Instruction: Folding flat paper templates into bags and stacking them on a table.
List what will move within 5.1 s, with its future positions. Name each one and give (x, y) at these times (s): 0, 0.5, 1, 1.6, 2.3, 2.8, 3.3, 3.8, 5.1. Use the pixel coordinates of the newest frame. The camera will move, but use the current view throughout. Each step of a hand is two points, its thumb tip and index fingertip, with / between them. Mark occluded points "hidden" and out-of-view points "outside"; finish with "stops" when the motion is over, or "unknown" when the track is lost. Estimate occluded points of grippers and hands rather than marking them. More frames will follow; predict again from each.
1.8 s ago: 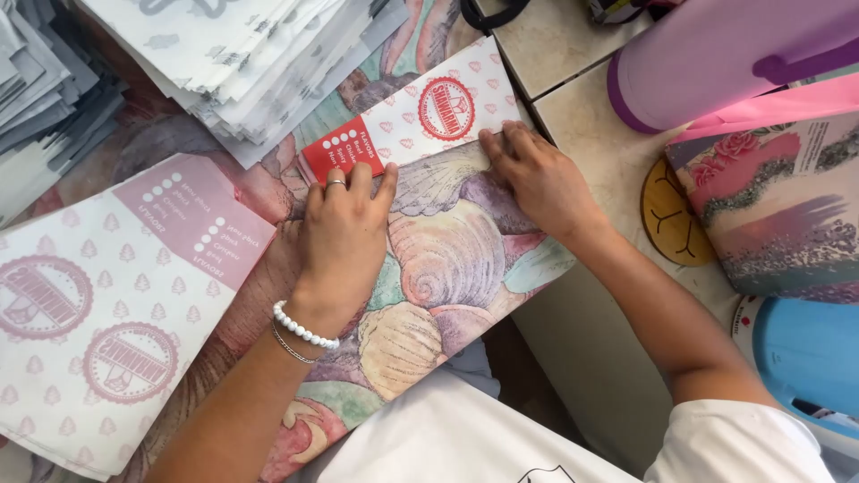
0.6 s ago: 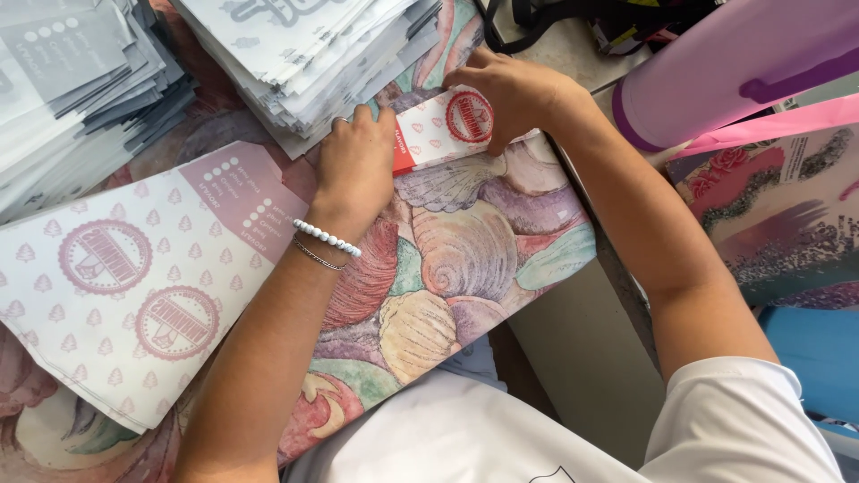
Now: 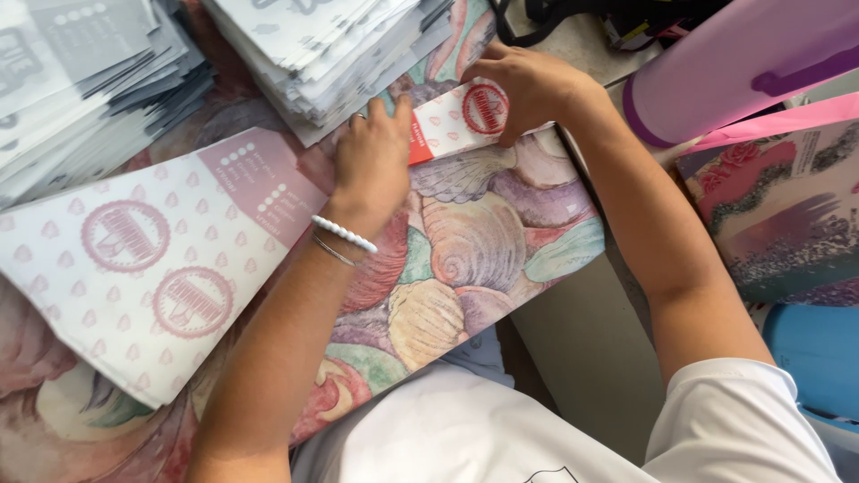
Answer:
red and white paper bag template: (170, 255) (170, 255) (172, 261) (176, 264) (178, 253) (166, 257) (255, 314) (372, 300) (385, 241)
left hand: (391, 168)/(402, 97) (63, 361)/(66, 354) (140, 382)/(70, 376) (150, 385)/(131, 365) (149, 351)/(130, 356) (133, 358)/(123, 363) (36, 440)/(168, 347) (261, 336)/(273, 315) (288, 287)/(281, 277)
right hand: (505, 150)/(463, 81) (226, 340)/(219, 326) (191, 293)/(180, 290) (182, 362)/(180, 344) (180, 301)/(186, 286) (180, 308)/(180, 289) (282, 423)/(265, 419) (457, 266)/(522, 170) (478, 233)/(502, 189)

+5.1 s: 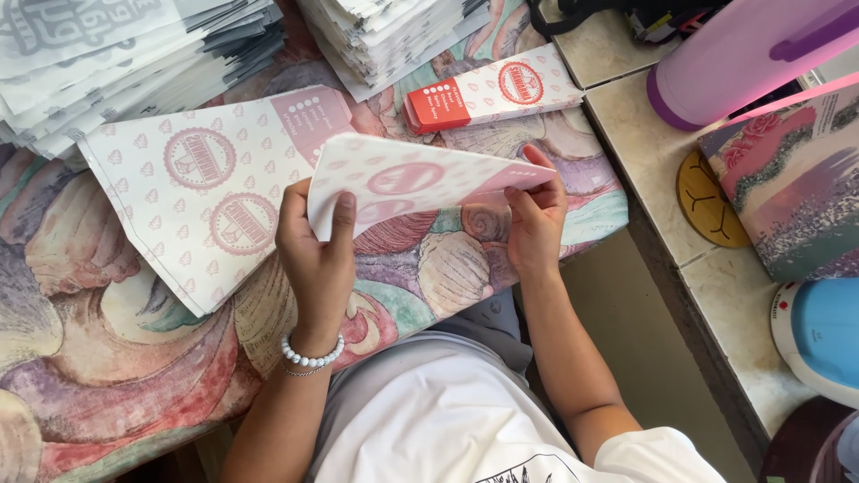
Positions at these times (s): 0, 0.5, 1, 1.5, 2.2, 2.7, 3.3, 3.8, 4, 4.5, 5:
red and white paper bag template: (423, 185) (421, 185) (433, 182) (423, 174) (458, 258) (458, 264) stops
left hand: (343, 189)/(335, 187) (338, 195)/(332, 203) (354, 198)/(351, 199) (357, 197)/(354, 201) (388, 275)/(367, 239) (380, 208)/(385, 208) (375, 210)/(386, 211) (375, 212)/(382, 218) (364, 219)/(369, 225) (391, 237)/(406, 211) (399, 243)/(407, 212)
right hand: (507, 193)/(532, 151) (500, 188)/(526, 144) (502, 187)/(521, 163) (488, 152)/(506, 118) (472, 174)/(475, 182) (437, 200)/(442, 202) (446, 208)/(433, 213) (450, 213)/(419, 215) (452, 214)/(418, 215) (449, 214)/(428, 220) (527, 194)/(513, 188)

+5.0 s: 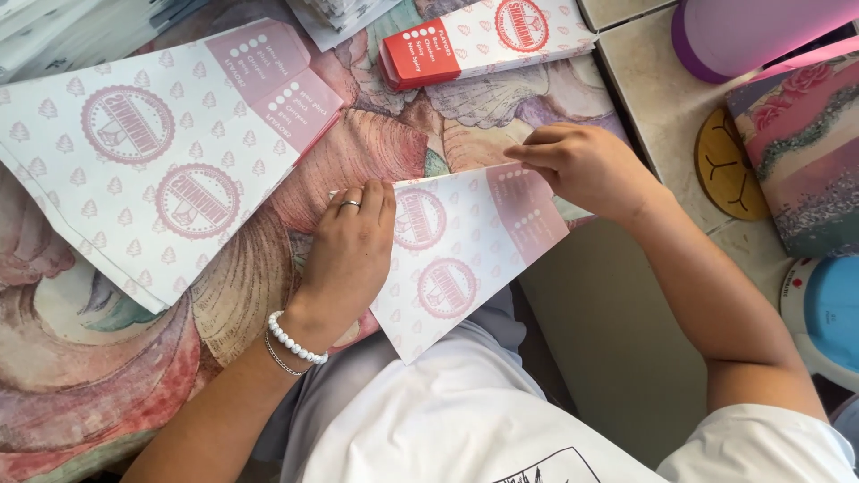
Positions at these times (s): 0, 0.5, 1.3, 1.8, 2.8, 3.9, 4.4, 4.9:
left hand: (377, 223)/(385, 186) (380, 225)/(391, 180) (385, 229)/(418, 185) (387, 228)/(420, 186) (436, 209)/(452, 164) (464, 209)/(480, 171) (483, 206)/(494, 171) (484, 206)/(499, 171)
right hand: (523, 163)/(508, 156) (522, 160)/(508, 158) (509, 178)/(490, 178) (511, 175)/(470, 175) (525, 177)/(514, 177) (529, 184)/(524, 177) (536, 187)/(522, 173) (545, 193)/(518, 165)

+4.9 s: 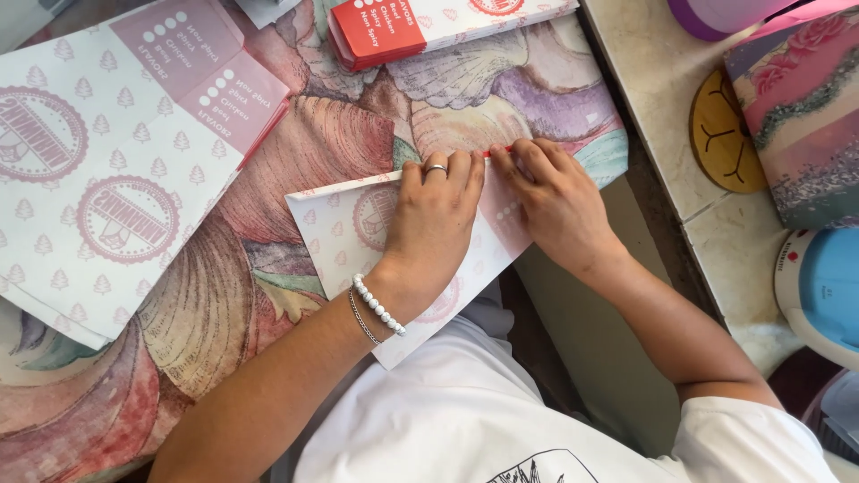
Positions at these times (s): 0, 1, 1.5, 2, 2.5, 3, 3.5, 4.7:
red and white paper bag template: (421, 241) (423, 245) (425, 241) (425, 242) (425, 244) (433, 239) (443, 238) (478, 197)
left hand: (460, 197)/(475, 158) (321, 235)/(340, 191) (349, 225)/(359, 179) (386, 235)/(382, 179) (411, 222)/(414, 172) (441, 200)/(432, 152) (435, 171)/(440, 140) (261, 169)/(298, 108)
right hand: (527, 178)/(496, 148) (510, 200)/(469, 156) (515, 190)/(487, 151) (510, 196)/(459, 154) (501, 192)/(439, 159) (555, 155)/(524, 82) (576, 136)/(592, 85) (505, 143)/(490, 123)

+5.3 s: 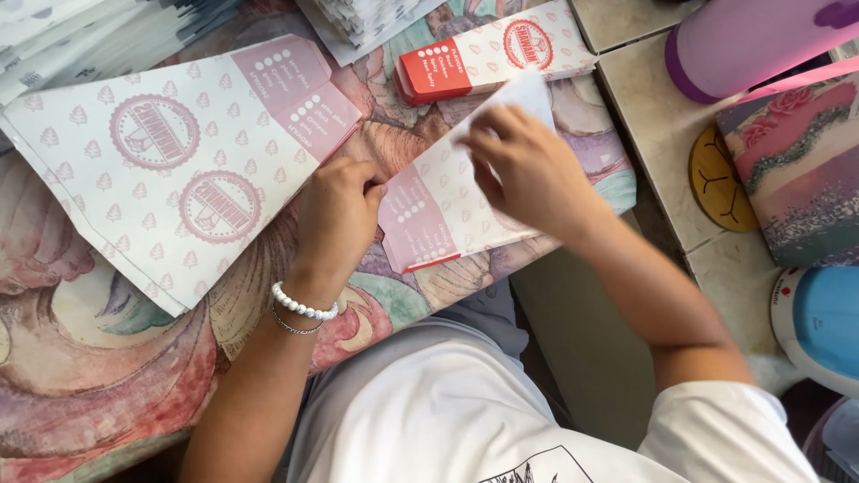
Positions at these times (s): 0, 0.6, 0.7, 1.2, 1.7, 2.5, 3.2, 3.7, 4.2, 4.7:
red and white paper bag template: (470, 195) (495, 198) (499, 201) (502, 215) stops
left hand: (383, 188)/(383, 185) (413, 237)/(422, 231) (421, 256)/(428, 249) (422, 264)/(425, 262) (419, 266)/(425, 260) (420, 269)/(428, 270) (418, 273)/(430, 271) (415, 275)/(432, 272) (416, 273)/(432, 270) (421, 266)/(428, 267)
right hand: (476, 164)/(471, 157) (470, 282)/(444, 267) (471, 285)/(445, 268) (460, 271)/(451, 269) (467, 261)/(460, 255) (489, 258)/(483, 250) (535, 235)/(535, 237) (542, 235)/(550, 241) (554, 237)/(555, 232) (481, 255)/(477, 253)

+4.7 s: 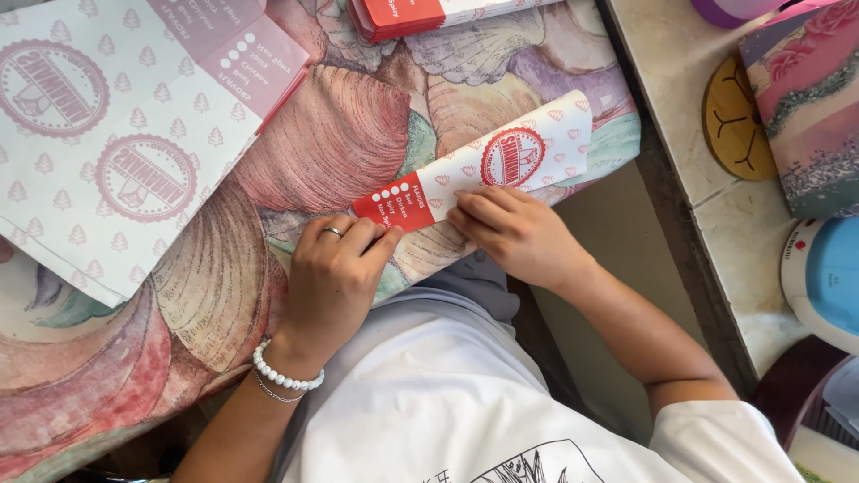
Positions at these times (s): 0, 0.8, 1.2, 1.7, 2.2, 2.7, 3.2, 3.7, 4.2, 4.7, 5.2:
left hand: (389, 235)/(397, 235) (381, 235)/(394, 226) (387, 235)/(397, 222) (386, 243)/(397, 230) (389, 243)/(393, 236) (386, 253)/(421, 222) (406, 239)/(428, 217) (400, 234)/(417, 230) (401, 234)/(416, 230) (402, 237)/(411, 235) (398, 235)/(417, 230)
right hand: (457, 219)/(453, 216) (532, 200)/(522, 193) (557, 192)/(549, 187) (551, 187)/(547, 184) (427, 186)/(409, 176) (557, 113)/(547, 98) (480, 210)/(471, 204) (516, 198)/(506, 196) (495, 198)/(499, 195) (506, 200)/(509, 201) (535, 195)/(520, 196)

